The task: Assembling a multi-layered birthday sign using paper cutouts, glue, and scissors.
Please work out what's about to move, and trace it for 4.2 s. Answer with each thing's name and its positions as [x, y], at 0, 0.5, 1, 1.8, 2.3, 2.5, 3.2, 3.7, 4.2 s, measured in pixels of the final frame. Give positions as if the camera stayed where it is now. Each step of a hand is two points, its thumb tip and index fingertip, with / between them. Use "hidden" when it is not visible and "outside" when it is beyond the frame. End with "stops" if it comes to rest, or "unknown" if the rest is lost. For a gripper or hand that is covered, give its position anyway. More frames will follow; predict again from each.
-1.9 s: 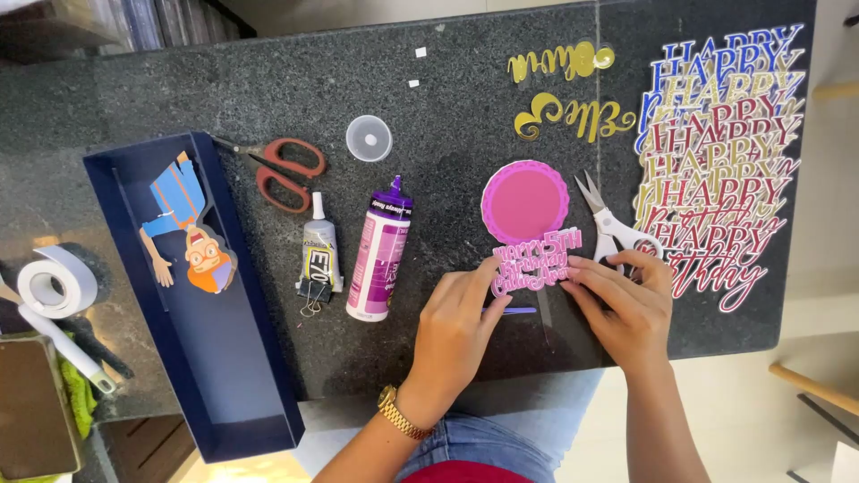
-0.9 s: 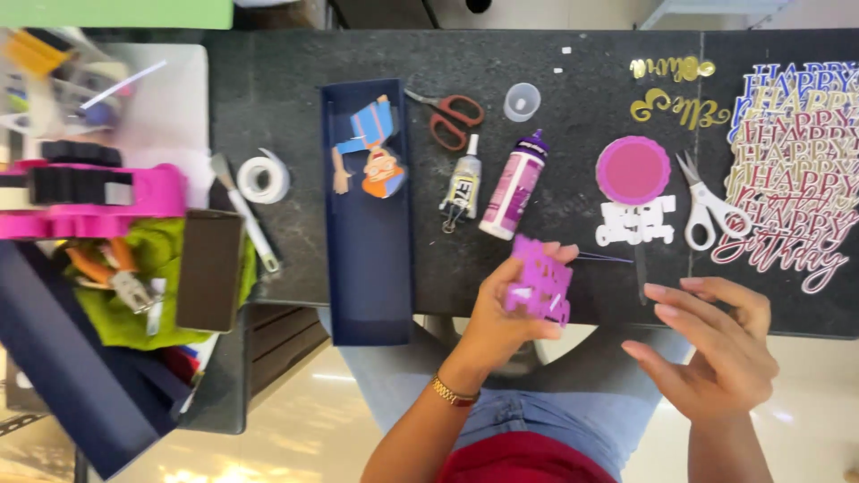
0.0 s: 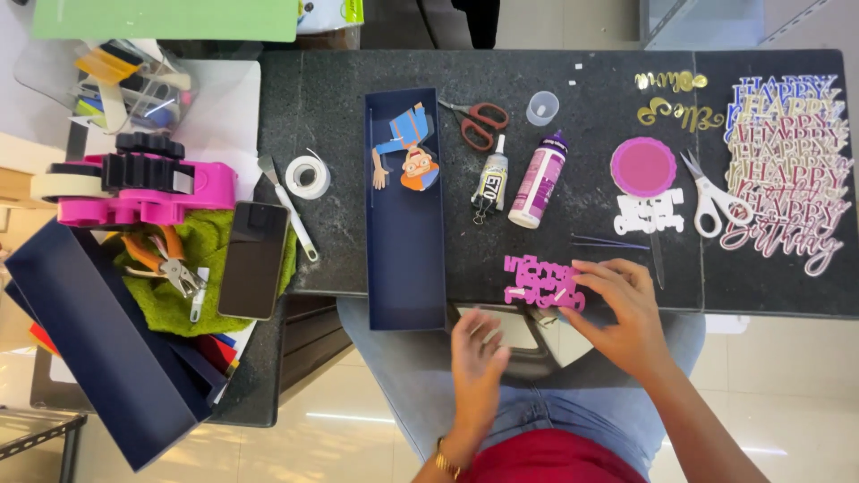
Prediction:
white foam tape roll: [307, 176] [307, 176] [316, 154] [433, 354] [451, 354] [527, 388] [586, 438] [585, 438] [585, 421]
red-handled scissors: [474, 119] [474, 119] [474, 119] [472, 118] [557, 175] [626, 395] [690, 453] [685, 438] [658, 391]
left hand: [503, 348]/[478, 313] [375, 232]/[377, 219] [332, 167]/[309, 138] [422, 345]/[441, 332] [458, 356]/[471, 348] [551, 397]/[557, 383] [646, 455]/[641, 443] [645, 456]/[642, 442] [637, 437]/[632, 420]
right hand: [562, 307]/[574, 279] [564, 290]/[571, 270] [643, 281]/[644, 275] [471, 130]/[490, 117] [554, 170]/[541, 169] [628, 446]/[610, 390] outside/[670, 451] outside/[688, 451] [630, 430]/[673, 389]

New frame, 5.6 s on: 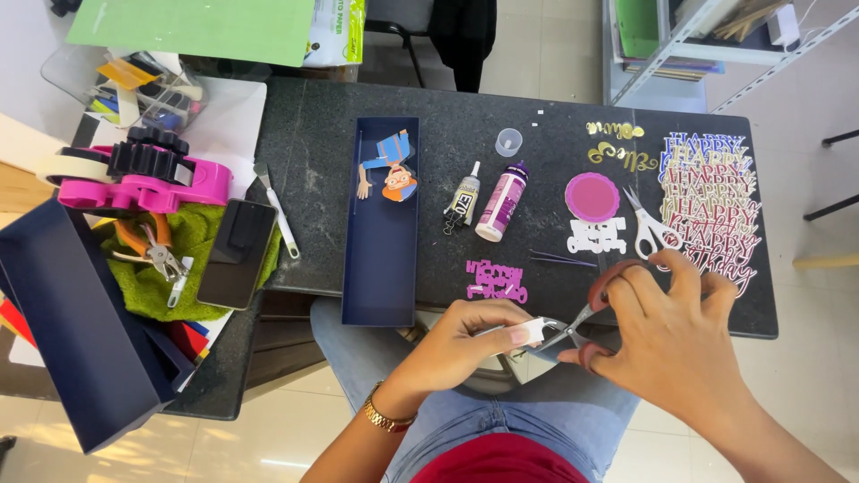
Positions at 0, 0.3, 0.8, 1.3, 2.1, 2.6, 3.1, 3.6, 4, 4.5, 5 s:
white foam tape roll: [513, 337] [437, 329] [418, 277] [488, 322] [517, 347] [529, 356] [528, 360] [339, 255] [315, 182] [477, 267] [509, 303]
red-handled scissors: [580, 323] [646, 294] [610, 323] [579, 324] [554, 360] [565, 373] [566, 374] [361, 244] [336, 177] [318, 205] [318, 205]
small white foam tape piece: hidden hidden [581, 302] [569, 292] [562, 322] [581, 330] [631, 294] hidden hidden hidden hidden
left hand: [529, 332]/[538, 343] [454, 323]/[463, 331] [431, 277]/[431, 261] [519, 354]/[510, 299] [544, 369]/[536, 329] [561, 379]/[555, 343] [556, 380]/[549, 341] [369, 256]/[348, 234] [335, 187]/[309, 169] [471, 253]/[491, 247] [514, 301]/[534, 300]
right hand: [567, 349]/[619, 304] [621, 320]/[690, 287] [593, 355]/[646, 312] [558, 353]/[589, 303] [588, 340]/[587, 318] [594, 326]/[584, 328] [644, 290]/[639, 300] [657, 330]/[658, 332] [637, 350]/[658, 386] [650, 247]/[669, 234] [633, 247]/[658, 247]

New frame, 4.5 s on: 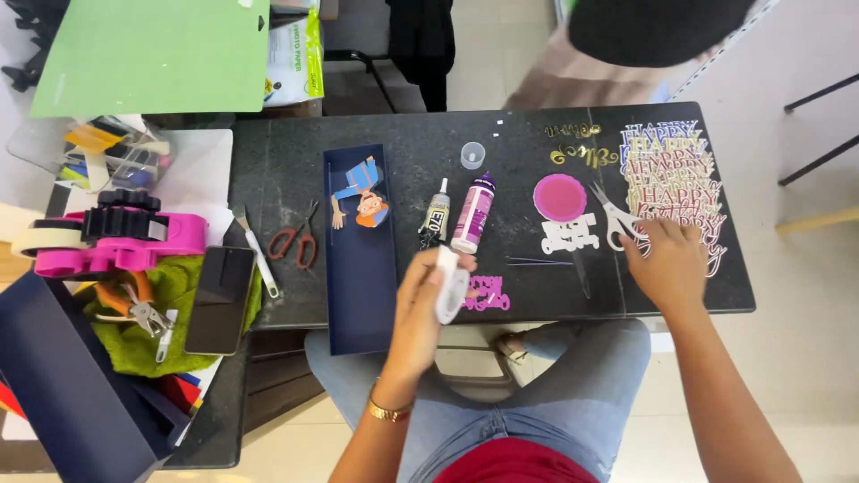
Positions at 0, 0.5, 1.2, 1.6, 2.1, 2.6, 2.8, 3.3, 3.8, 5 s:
white foam tape roll: [450, 286] [478, 320] [481, 367] [462, 365] [425, 372] [455, 379] [483, 381] [505, 387] stops
white-handled scissors: [616, 217] [611, 228] [603, 233] [610, 232] [605, 232] [608, 269] [519, 413] [523, 437] [519, 447] [519, 428]
left hand: [441, 273]/[461, 264] [481, 317]/[502, 313] [487, 360]/[506, 356] [468, 363]/[486, 358] [427, 373]/[446, 365] [461, 375]/[473, 374] [492, 377]/[506, 373] [512, 384]/[521, 386] stops
right hand: [623, 239]/[639, 224] [608, 240]/[633, 237] [603, 246]/[619, 258] [604, 244]/[613, 250] [601, 244]/[633, 248] [596, 276]/[625, 267] [568, 451]/[544, 412] [577, 470]/[566, 432] [591, 472]/[561, 446] [570, 458]/[569, 431]

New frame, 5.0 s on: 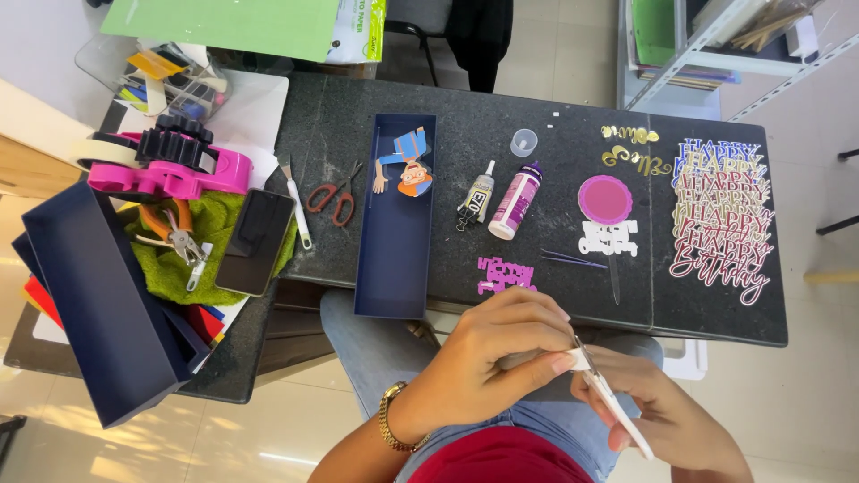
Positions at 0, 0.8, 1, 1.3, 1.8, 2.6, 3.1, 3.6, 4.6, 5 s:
white foam tape roll: [564, 361] [551, 339] [485, 315] [541, 333] [530, 330] [543, 342] [529, 334] [542, 349] [532, 329] [568, 335]
white-handled scissors: [601, 386] [594, 355] [661, 335] [573, 340] [564, 343] [573, 321] [565, 322] [575, 325] [569, 353] [610, 357]
small white foam tape piece: hidden [574, 324] [651, 301] hidden hidden hidden hidden [570, 335] [691, 355] [672, 337]
left hand: [570, 358]/[576, 360] [558, 334]/[561, 337] [491, 312]/[503, 314] [584, 391]/[562, 310] [572, 351]/[556, 320] [576, 339]/[567, 324] [566, 338]/[553, 320] [575, 349]/[563, 334] [579, 353]/[556, 321] [614, 371]/[604, 329]
right hand: [616, 439]/[604, 419] [580, 394]/[644, 353] [629, 379]/[711, 344] [556, 380]/[607, 341] [589, 335]/[596, 314] [578, 320]/[587, 324] [582, 338]/[574, 338] [585, 328]/[584, 333] [708, 362]/[750, 369] [672, 372]/[692, 308]

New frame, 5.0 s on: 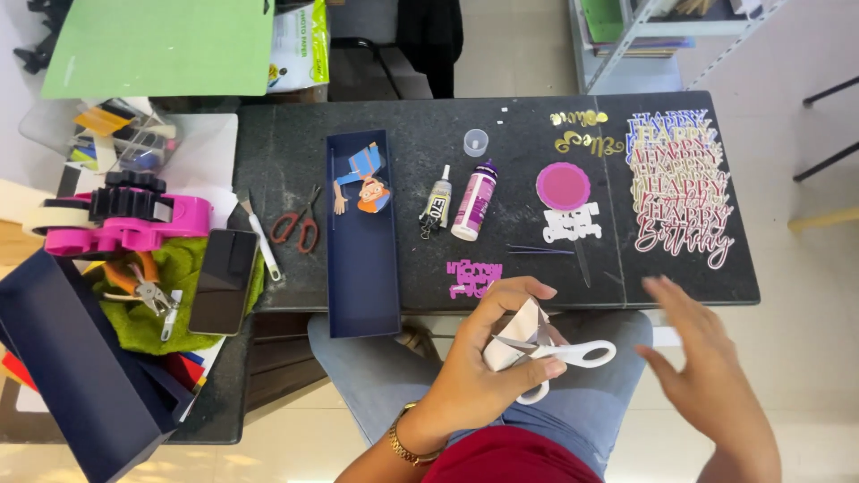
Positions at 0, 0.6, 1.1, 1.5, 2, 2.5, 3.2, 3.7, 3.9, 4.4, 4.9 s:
white foam tape roll: [511, 337] [517, 337] [540, 364] [530, 360] [509, 347] [501, 347] [501, 340] [499, 334] [501, 333] [516, 350] [487, 327]
white-handled scissors: [553, 353] [551, 335] [641, 351] [631, 338] [604, 363] [592, 387] [588, 383] [579, 378] [574, 371] [576, 360] [599, 342]
small white foam tape piece: [633, 316] [616, 299] stops
small white foam tape piece: hidden hidden hidden hidden hidden hidden hidden hidden hidden [552, 336] [589, 306]
left hand: [559, 365]/[543, 326] [559, 346]/[538, 321] [540, 358]/[559, 351] [556, 354]/[555, 347] [535, 337]/[533, 342] [548, 347]/[545, 348] [544, 337]/[544, 337] [540, 332]/[540, 337] [539, 333]/[540, 337] [538, 337]/[540, 340] [496, 316]/[491, 287]
right hand: [641, 350]/[649, 285] [535, 381]/[553, 325] [590, 381]/[591, 342] [571, 351]/[598, 321] [576, 396]/[564, 320] [574, 434]/[551, 383] [564, 427]/[557, 375] [556, 426]/[548, 358] [541, 434]/[551, 317] [552, 388]/[583, 289] [570, 366]/[616, 275]

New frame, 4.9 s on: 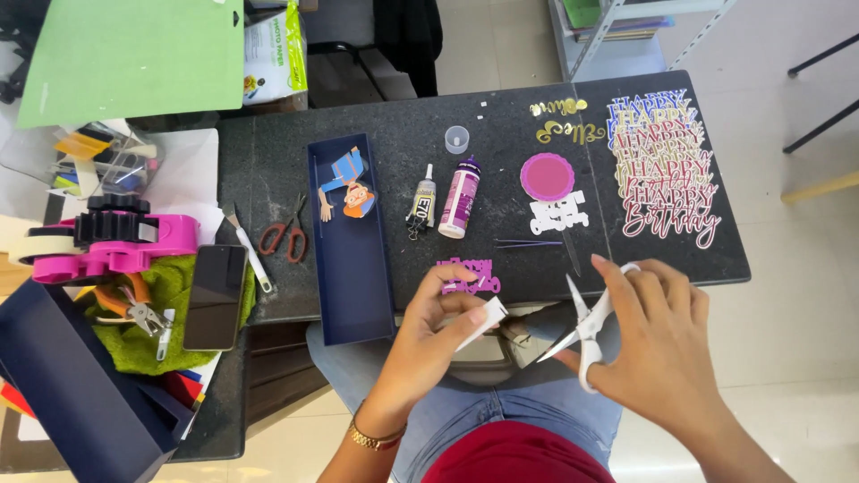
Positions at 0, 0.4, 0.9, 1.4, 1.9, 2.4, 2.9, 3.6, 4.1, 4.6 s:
white foam tape roll: [474, 323] [489, 321] [489, 327] [514, 332] [485, 324] hidden hidden [422, 274] [415, 269] [410, 274]
white-handled scissors: [588, 330] [572, 342] [535, 320] [547, 333] [554, 329] [554, 334] [594, 327] [624, 255] stops
small white foam tape piece: [576, 295] [553, 311] [517, 286] [554, 311] [560, 326] [599, 339] [629, 295] [576, 286] [547, 281] [496, 268]
left hand: [481, 311]/[475, 283] [501, 313]/[507, 306] [526, 323]/[524, 343] [544, 336]/[535, 336] [545, 333]/[532, 339] [542, 337]/[533, 341] [593, 315]/[581, 325] [441, 267]/[409, 240] [426, 259]/[410, 241] [473, 278]/[471, 261]
right hand: [561, 356]/[599, 262] [559, 350]/[594, 281] [537, 360]/[569, 280] [562, 316]/[562, 310] [568, 317]/[567, 322] [604, 336]/[613, 341] [613, 325]/[631, 302] [652, 249]/[680, 236] [548, 279]/[554, 280] [502, 265]/[500, 270]

